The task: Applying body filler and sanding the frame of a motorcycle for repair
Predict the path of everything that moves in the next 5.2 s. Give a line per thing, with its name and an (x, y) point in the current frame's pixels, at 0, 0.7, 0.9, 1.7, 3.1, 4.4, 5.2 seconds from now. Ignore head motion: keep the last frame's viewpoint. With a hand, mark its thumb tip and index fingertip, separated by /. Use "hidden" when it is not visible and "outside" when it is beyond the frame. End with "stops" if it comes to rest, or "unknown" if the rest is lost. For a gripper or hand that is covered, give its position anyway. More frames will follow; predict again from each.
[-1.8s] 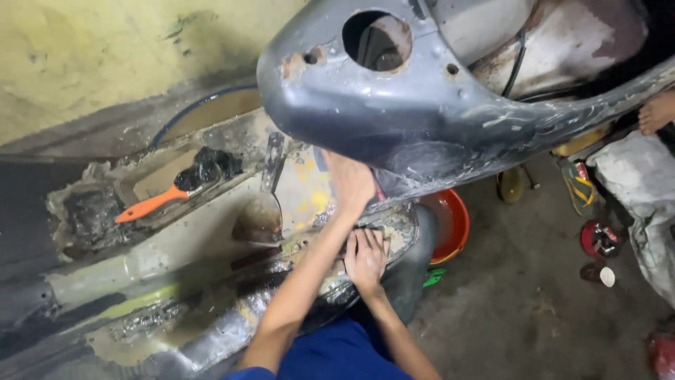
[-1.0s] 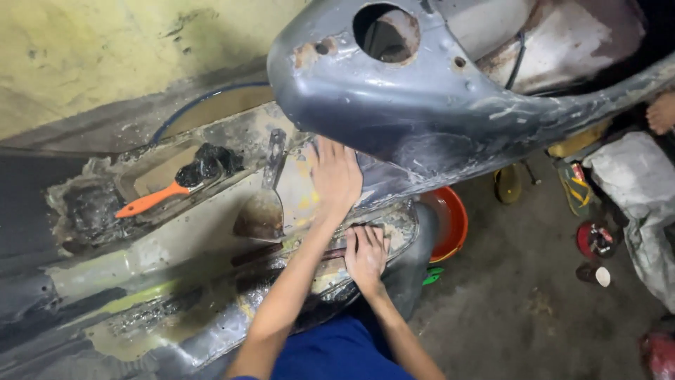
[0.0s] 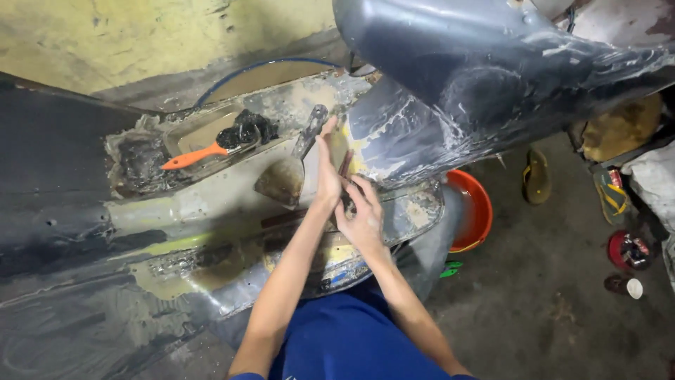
folded reddish sandpaper: (346, 165) (399, 166) (388, 174) (382, 170) (376, 173) (359, 198) (377, 190)
left hand: (318, 132)/(333, 115) (302, 154)/(286, 136) (307, 162)/(289, 135) stops
right hand: (339, 201)/(342, 181) (392, 177)/(401, 166) (376, 171)/(380, 169) (374, 171)/(376, 173) (370, 177)/(369, 179) (349, 197)/(354, 200) (368, 182)/(366, 187)

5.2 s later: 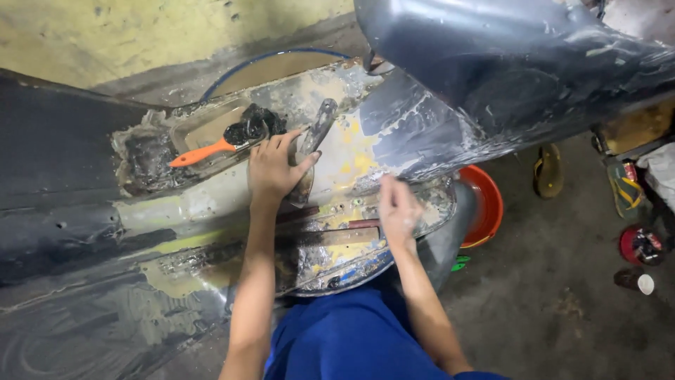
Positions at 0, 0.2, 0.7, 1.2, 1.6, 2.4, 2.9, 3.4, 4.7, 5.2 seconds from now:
folded reddish sandpaper: (391, 190) (415, 182) (409, 174) (408, 183) (410, 176) (410, 179) (389, 183) (365, 187) (364, 183) (401, 184)
left hand: (319, 158)/(299, 132) (318, 159)/(299, 133) (318, 159)/(300, 132) (318, 159)/(299, 132) (317, 158)/(298, 133) (320, 155)/(293, 137) (320, 157)/(287, 143) (323, 157)/(298, 137) (323, 156)/(302, 134) (326, 155)/(293, 137)
right hand: (381, 181)/(379, 186) (409, 167)/(406, 170) (400, 169)/(404, 172) (397, 176)/(400, 183) (401, 176)/(410, 185) (406, 177)/(402, 178) (380, 180)/(378, 181) (353, 183)/(350, 186) (358, 175)/(357, 177) (395, 179)/(392, 183)

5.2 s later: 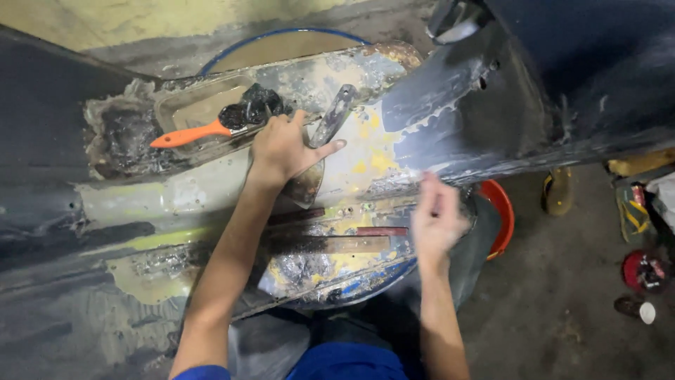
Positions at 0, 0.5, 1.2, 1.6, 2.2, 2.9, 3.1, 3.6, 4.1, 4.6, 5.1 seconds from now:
folded reddish sandpaper: (431, 190) (457, 186) (430, 178) (396, 191) (444, 180) (397, 195) (395, 195) (376, 195) (380, 192) (377, 196) (387, 197)
crumpled black plastic: (254, 108) (263, 103) (250, 90) stops
left hand: (344, 149)/(304, 123) (273, 91)/(268, 85) (271, 112)/(252, 102) (306, 115)/(288, 121) stops
right hand: (424, 183)/(420, 188) (455, 173)/(452, 178) (424, 173)/(418, 177) (383, 188)/(384, 189) (442, 176)/(437, 181) (438, 176)/(433, 175) (388, 196)/(385, 196) (365, 192)/(365, 195) (369, 188)/(368, 189) (367, 197)/(366, 196) (373, 192)/(372, 193)

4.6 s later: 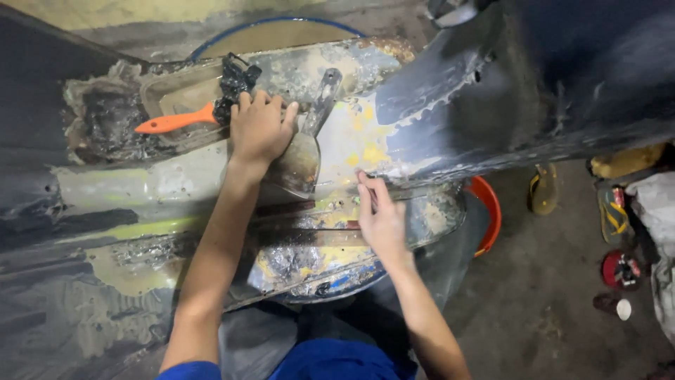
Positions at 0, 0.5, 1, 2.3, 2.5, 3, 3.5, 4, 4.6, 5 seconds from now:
folded reddish sandpaper: (368, 188) (377, 189) (370, 187) (362, 194) (360, 193) (348, 195) (308, 169) (314, 170) (305, 187) (316, 176)
left hand: (295, 105)/(280, 112) (296, 107)/(280, 115) (294, 106)/(280, 115) (291, 107)/(282, 117) (291, 105)/(280, 116) (330, 136)/(310, 113) (328, 131)/(310, 106) stops
right hand: (357, 189)/(356, 188) (364, 183)/(362, 184) (360, 184)/(360, 186) (349, 191)/(350, 188) (347, 192)/(344, 190) (334, 194)/(332, 187) (309, 170)/(305, 169) (312, 168)/(326, 177) (301, 189)/(304, 191) (316, 178)/(324, 183)

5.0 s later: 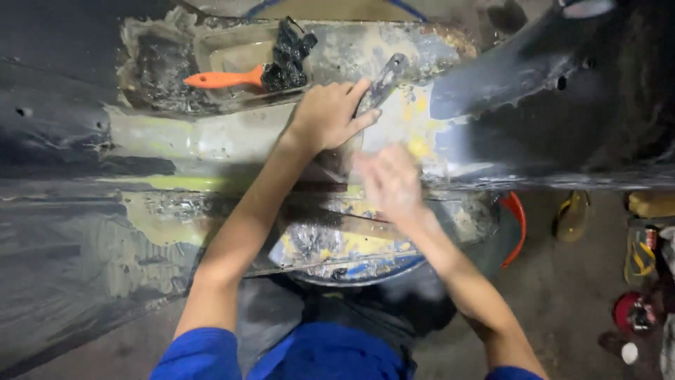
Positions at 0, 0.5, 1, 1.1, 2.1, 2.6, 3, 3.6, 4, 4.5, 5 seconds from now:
metal putty knife: (362, 110) (352, 130) (341, 129) (341, 124) (342, 120) (340, 124) stops
folded reddish sandpaper: (360, 161) (411, 170) (376, 146) (363, 153) (363, 159) (369, 155) (372, 150) (370, 140) (373, 131) (364, 148) (350, 171)
left hand: (377, 117)/(366, 87) (340, 99)/(352, 57) (361, 119)/(347, 89) (361, 117)/(348, 87) (359, 119)/(350, 87) (361, 124)/(356, 93) stops
right hand: (360, 164)/(366, 170) (399, 160)/(402, 151) (372, 145)/(373, 144) (367, 151)/(365, 149) (368, 165)/(372, 170) (376, 128)/(382, 130) (365, 161)/(376, 165) (375, 143)/(376, 145) (375, 135)/(376, 133) (383, 145)/(385, 148) (378, 118)/(381, 123)

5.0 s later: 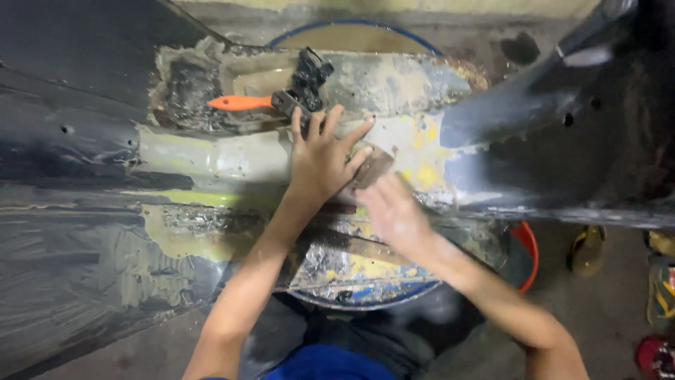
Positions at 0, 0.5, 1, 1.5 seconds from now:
folded reddish sandpaper: (361, 194) (380, 170) (392, 151) (439, 203)
left hand: (369, 150)/(368, 124) (368, 149)/(371, 126) (367, 148)/(370, 124) (367, 149)/(347, 135)
right hand: (391, 145)/(393, 150) (390, 183)/(382, 205) (395, 158)/(399, 158) (432, 190)/(432, 182)

